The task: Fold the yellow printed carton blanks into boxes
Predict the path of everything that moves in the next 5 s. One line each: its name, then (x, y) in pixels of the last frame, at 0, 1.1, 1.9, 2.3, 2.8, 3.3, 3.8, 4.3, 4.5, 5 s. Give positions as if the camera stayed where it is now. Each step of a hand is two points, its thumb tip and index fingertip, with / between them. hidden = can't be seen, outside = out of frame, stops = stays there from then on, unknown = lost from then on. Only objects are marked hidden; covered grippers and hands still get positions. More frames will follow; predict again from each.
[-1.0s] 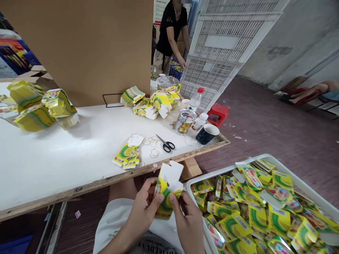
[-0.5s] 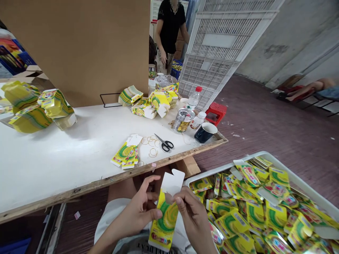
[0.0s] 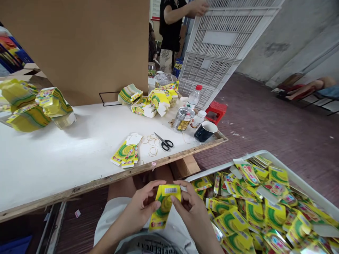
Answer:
yellow printed carton: (123, 152) (139, 167) (157, 198) (163, 206) (164, 211) (164, 208) (167, 210) (192, 196) (208, 206) (208, 206)
yellow printed carton: hidden (128, 151) (128, 151) (128, 151) (128, 151) (128, 151) (128, 151) (128, 149) (142, 163) (163, 187)
left hand: (164, 201)/(166, 184) (133, 165)/(134, 166) (157, 187)/(165, 186) (164, 211)/(163, 184) (165, 217)/(163, 193) (165, 206)/(164, 188) (171, 209)/(168, 187) (123, 154)/(122, 152) (135, 167)/(135, 169) (159, 195)/(157, 202)
right hand: (170, 194)/(171, 184) (169, 191)/(169, 177) (167, 193)/(170, 180) (174, 194)/(172, 185) (176, 195)/(169, 198) (179, 196)/(169, 190) (170, 194)/(169, 186) (185, 191)/(186, 185) (168, 189)/(169, 173) (167, 193)/(168, 181)

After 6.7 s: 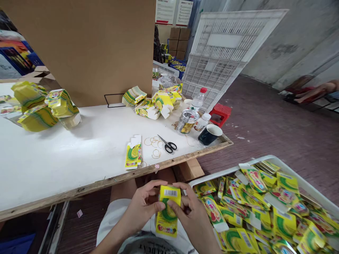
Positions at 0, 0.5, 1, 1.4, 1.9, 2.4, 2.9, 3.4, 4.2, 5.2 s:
yellow printed carton: (168, 210) (186, 208) (195, 202) hidden hidden hidden hidden hidden hidden hidden
yellow printed carton: (133, 152) (133, 152) (135, 150) (172, 192) (168, 198) (173, 217) (171, 213) (170, 212) (188, 201) hidden
yellow printed carton: hidden hidden hidden (133, 153) (133, 153) (133, 153) (133, 153) (133, 153) (135, 151) (173, 202)
left hand: (169, 206)/(168, 186) (170, 195)/(168, 174) (131, 158)/(129, 157) (168, 201)/(165, 203) (169, 194)/(174, 194) (170, 219)/(173, 193) (169, 208)/(170, 191) (173, 209)/(170, 188) (129, 155)/(125, 155) (175, 209)/(185, 205)
right hand: (171, 198)/(172, 186) (195, 198)/(191, 197) (185, 193)/(184, 188) (172, 195)/(173, 185) (177, 195)/(178, 184) (185, 203)/(177, 207) (187, 206)/(175, 194) (174, 197)/(173, 187) (179, 191)/(177, 187) (176, 199)/(178, 191)

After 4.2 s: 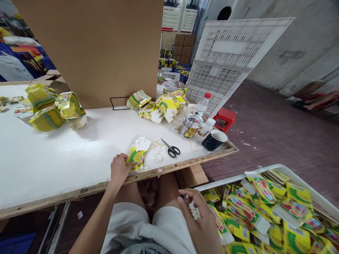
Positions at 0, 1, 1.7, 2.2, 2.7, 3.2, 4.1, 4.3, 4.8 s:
yellow printed carton: (138, 155) (177, 209) (173, 212) (174, 196) (173, 205) (172, 220) (170, 217) (172, 217) (209, 211)
left hand: (132, 158)/(128, 158) (178, 216)/(188, 212) (170, 202)/(181, 216) (173, 200)/(168, 194) (166, 211)/(168, 182) (167, 220)/(172, 198) (171, 209)/(169, 189) (173, 210)/(176, 191) (133, 160)/(131, 157)
right hand: (182, 197)/(180, 194) (179, 205)/(181, 197) (178, 206)/(175, 198) (179, 200)/(178, 206) (182, 207)/(183, 187) (182, 206)/(179, 212) (171, 200)/(172, 191) (181, 198)/(177, 191) (195, 199)/(195, 197)

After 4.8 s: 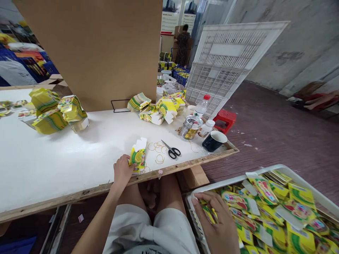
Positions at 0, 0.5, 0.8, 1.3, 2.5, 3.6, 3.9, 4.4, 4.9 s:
yellow printed carton: (208, 210) (226, 225) (226, 225) (226, 225) (226, 225) (226, 225) hidden hidden hidden
yellow printed carton: (138, 156) (177, 197) (172, 211) (173, 203) (169, 212) (198, 211) (226, 226) stops
yellow printed carton: hidden (137, 158) (137, 158) (137, 158) (137, 158) (138, 156) (137, 155) (177, 197) (173, 211)
left hand: (133, 162)/(131, 159) (170, 208)/(169, 209) (174, 209)/(183, 205) (168, 202)/(164, 179) (167, 207)/(169, 191) (132, 163)/(131, 161) (131, 162)/(127, 160) (171, 209)/(170, 208) (173, 205)/(182, 204)
right hand: (195, 199)/(195, 197) (175, 201)/(179, 189) (181, 206)/(184, 197) (183, 201)/(187, 189) (186, 216)/(174, 197) (186, 201)/(186, 197) (178, 199)/(177, 198) (177, 199)/(182, 188) (179, 203)/(185, 193)

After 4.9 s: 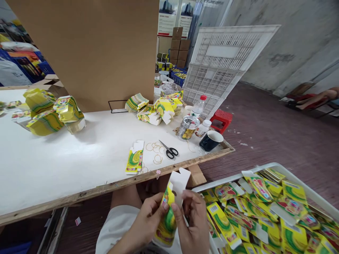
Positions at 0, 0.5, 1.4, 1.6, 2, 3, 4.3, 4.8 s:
yellow printed carton: (171, 210) (170, 199) (167, 209) (168, 211) (199, 204) hidden hidden hidden
yellow printed carton: (135, 159) (135, 159) (135, 159) (135, 159) (135, 159) (173, 192) (170, 204) (170, 214)
left hand: (170, 204)/(179, 203) (165, 201)/(161, 178) (167, 207)/(169, 189) (168, 210)/(167, 188) (163, 188)/(161, 171) (169, 200)/(172, 197) (166, 207)/(168, 183) (167, 218)/(168, 190)
right hand: (177, 201)/(182, 192) (181, 198)/(186, 184) (173, 200)/(173, 188) (171, 201)/(172, 190) (195, 198)/(198, 192) (173, 197)/(177, 184) (179, 201)/(179, 188) (181, 203)/(175, 199)

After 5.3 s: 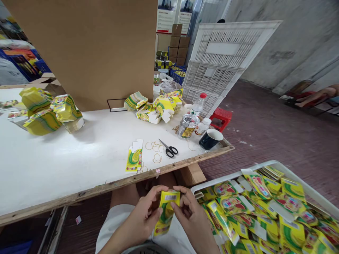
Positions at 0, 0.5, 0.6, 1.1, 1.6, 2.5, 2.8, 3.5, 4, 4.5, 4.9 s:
yellow printed carton: (167, 211) (176, 215) (211, 205) (197, 205) hidden hidden hidden hidden hidden hidden hidden
yellow printed carton: (134, 157) (134, 157) (134, 157) (137, 155) (170, 175) (172, 200) (171, 203) (169, 223) (167, 210) (169, 208) (171, 217)
left hand: (164, 206)/(167, 189) (175, 210)/(177, 189) (163, 186)/(162, 171) (135, 163)/(131, 159) (160, 186)/(163, 186) (172, 200)/(172, 196) (166, 204)/(161, 179) (158, 224)/(167, 214) (165, 207)/(167, 189) (165, 207)/(168, 188) (172, 212)/(167, 187)
right hand: (173, 200)/(173, 189) (185, 200)/(183, 191) (201, 199)/(204, 192) (187, 196)/(188, 188) (170, 197)/(173, 177) (175, 200)/(176, 209) (182, 203)/(182, 189) (178, 210)/(175, 223) (185, 212)/(175, 196) (177, 199)/(173, 187) (174, 198)/(172, 190)

